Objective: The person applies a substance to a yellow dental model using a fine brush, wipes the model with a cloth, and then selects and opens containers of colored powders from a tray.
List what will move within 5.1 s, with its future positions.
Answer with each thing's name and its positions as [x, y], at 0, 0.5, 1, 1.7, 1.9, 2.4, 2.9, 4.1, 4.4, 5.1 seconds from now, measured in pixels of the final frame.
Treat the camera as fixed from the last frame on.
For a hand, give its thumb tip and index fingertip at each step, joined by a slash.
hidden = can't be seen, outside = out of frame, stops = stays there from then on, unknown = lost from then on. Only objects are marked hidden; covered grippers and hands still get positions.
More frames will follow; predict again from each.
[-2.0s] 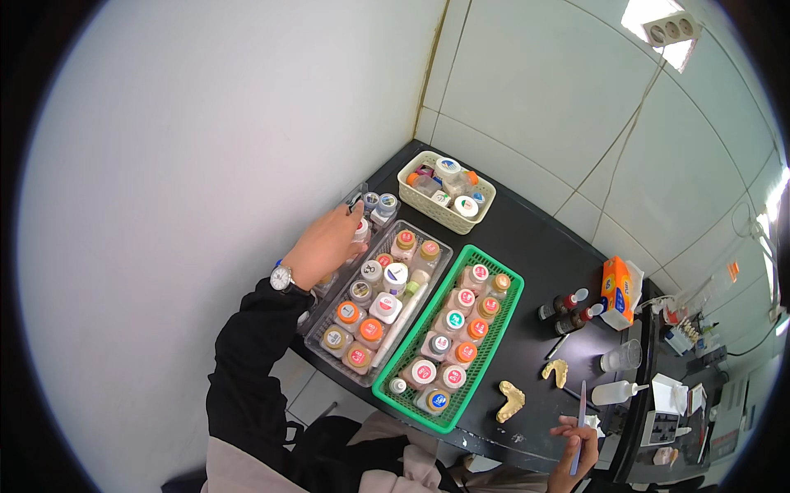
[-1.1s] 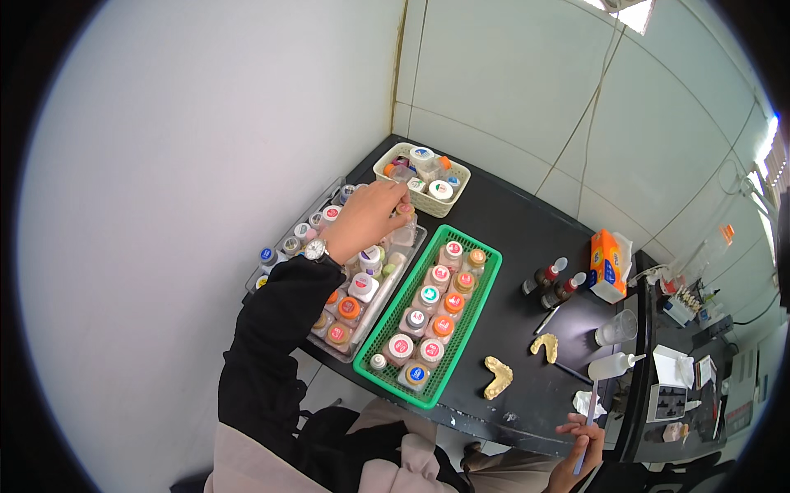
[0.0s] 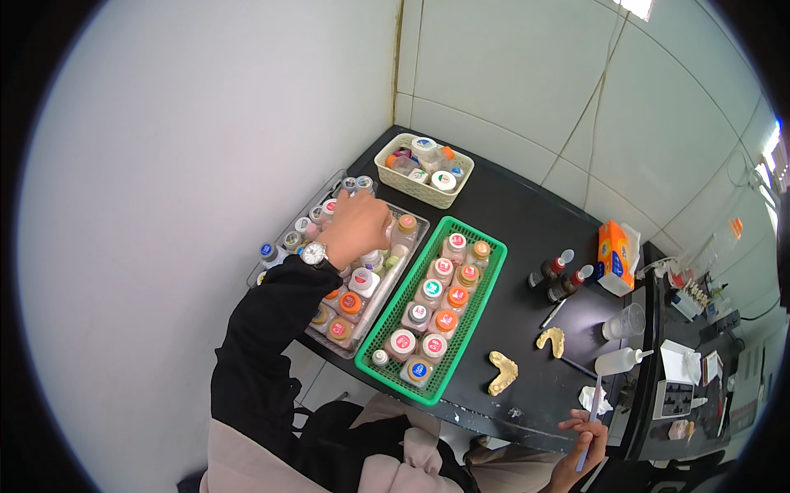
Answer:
small powder bottle with light green flip cap: [399, 253] [399, 253] [399, 253] [399, 253] [399, 253] [399, 253] [399, 253] [449, 297] [500, 405] [513, 431]
lavender plastic spatula: [590, 424] [593, 428] [592, 428] [590, 433] [591, 434] [585, 430] [584, 431] [588, 428] [553, 415] [566, 432]
left hand: [379, 244]/[377, 232] [379, 257]/[376, 233] [382, 259]/[383, 243] [385, 263]/[385, 250] [388, 259]/[398, 234] [385, 261]/[393, 248] [382, 261]/[385, 249] [458, 299]/[455, 293] [502, 390]/[505, 406] [507, 409]/[520, 438]
right hand: [590, 432]/[583, 423] [592, 438]/[587, 428] [591, 438]/[585, 428] [590, 440]/[581, 433] [591, 440]/[580, 433] [585, 435]/[575, 435] [584, 437]/[574, 435] [586, 442]/[567, 420] [506, 433]/[531, 406] [524, 442]/[543, 422]

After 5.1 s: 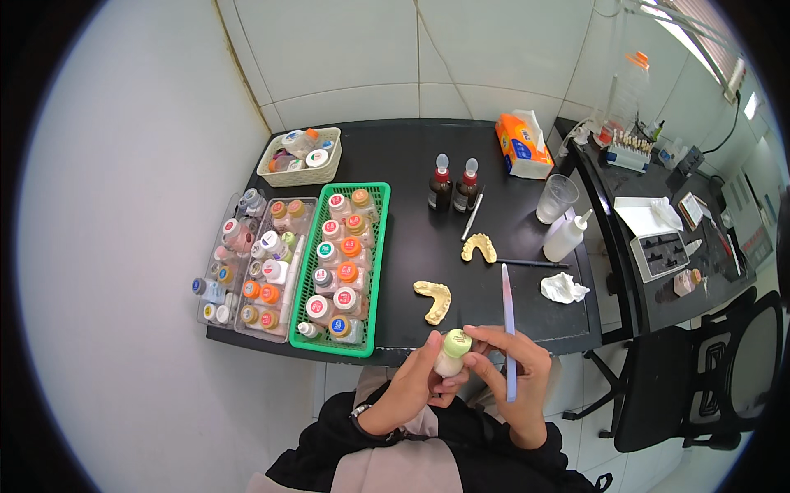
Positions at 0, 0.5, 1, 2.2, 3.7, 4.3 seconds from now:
small powder bottle with light green flip cap: [452, 352] [465, 345] [464, 341] [461, 348] [467, 355] [468, 354]
lavender plastic spatula: [509, 333] [521, 335] [511, 335] [542, 373] [538, 354] [543, 364]
left hand: [431, 331]/[471, 358] [474, 353]/[463, 326] [475, 357]/[462, 326] [464, 360]/[465, 330] [468, 373]/[484, 333] [467, 372]/[484, 332]
right hand: [466, 360]/[472, 330] [483, 356]/[492, 326] [476, 346]/[483, 322] [543, 368]/[547, 366] [528, 347]/[531, 350] [533, 357]/[541, 358]

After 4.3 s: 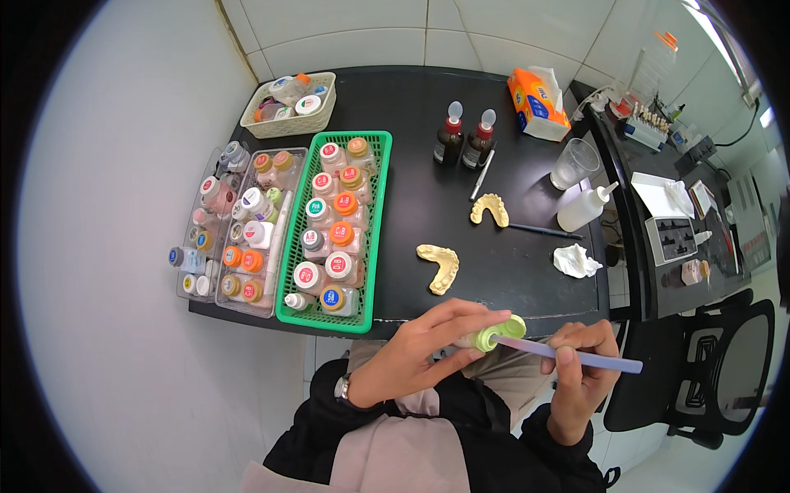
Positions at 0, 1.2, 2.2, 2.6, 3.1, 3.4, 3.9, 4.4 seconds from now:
small powder bottle with light green flip cap: [484, 336] [431, 295] [467, 332] [457, 345] [291, 203] [275, 183] [281, 188] [285, 186]
lavender plastic spatula: [568, 355] [524, 325] [531, 313] [480, 334] [561, 311] [597, 322] [565, 289] [550, 284]
left hand: [481, 356]/[505, 313] [441, 310]/[436, 267] [476, 349]/[477, 315] [477, 355]/[466, 300] [316, 209]/[304, 181] [287, 185]/[276, 170] [284, 193]/[274, 187] [279, 194]/[272, 178]
right hand: [559, 347]/[565, 347] [526, 321]/[523, 323] [532, 327]/[520, 308] [466, 349]/[459, 336] [564, 335]/[540, 308] [602, 351]/[591, 315] [564, 297]/[561, 279] [552, 236]/[547, 226]

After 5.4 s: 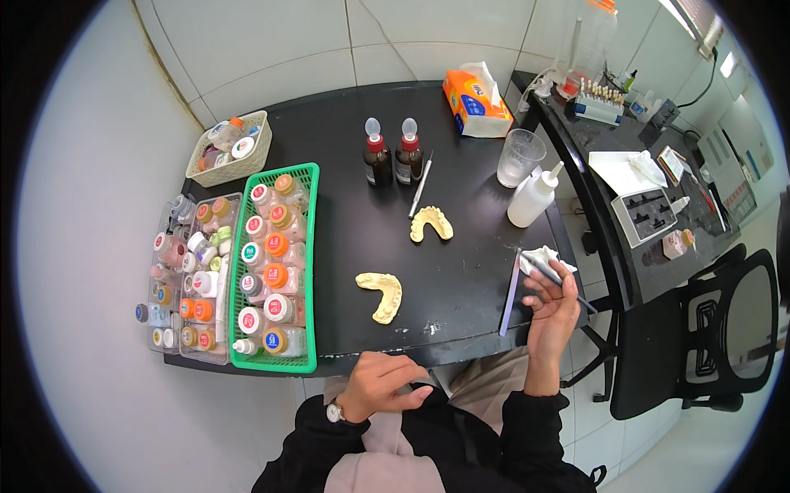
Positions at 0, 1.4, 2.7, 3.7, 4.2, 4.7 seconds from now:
dark fine-tipped brush: [555, 280] [511, 324] [504, 337] stops
right hand: [566, 274]/[555, 264] [504, 318]/[498, 316] [483, 336]/[486, 332] [481, 339]/[481, 331] stops

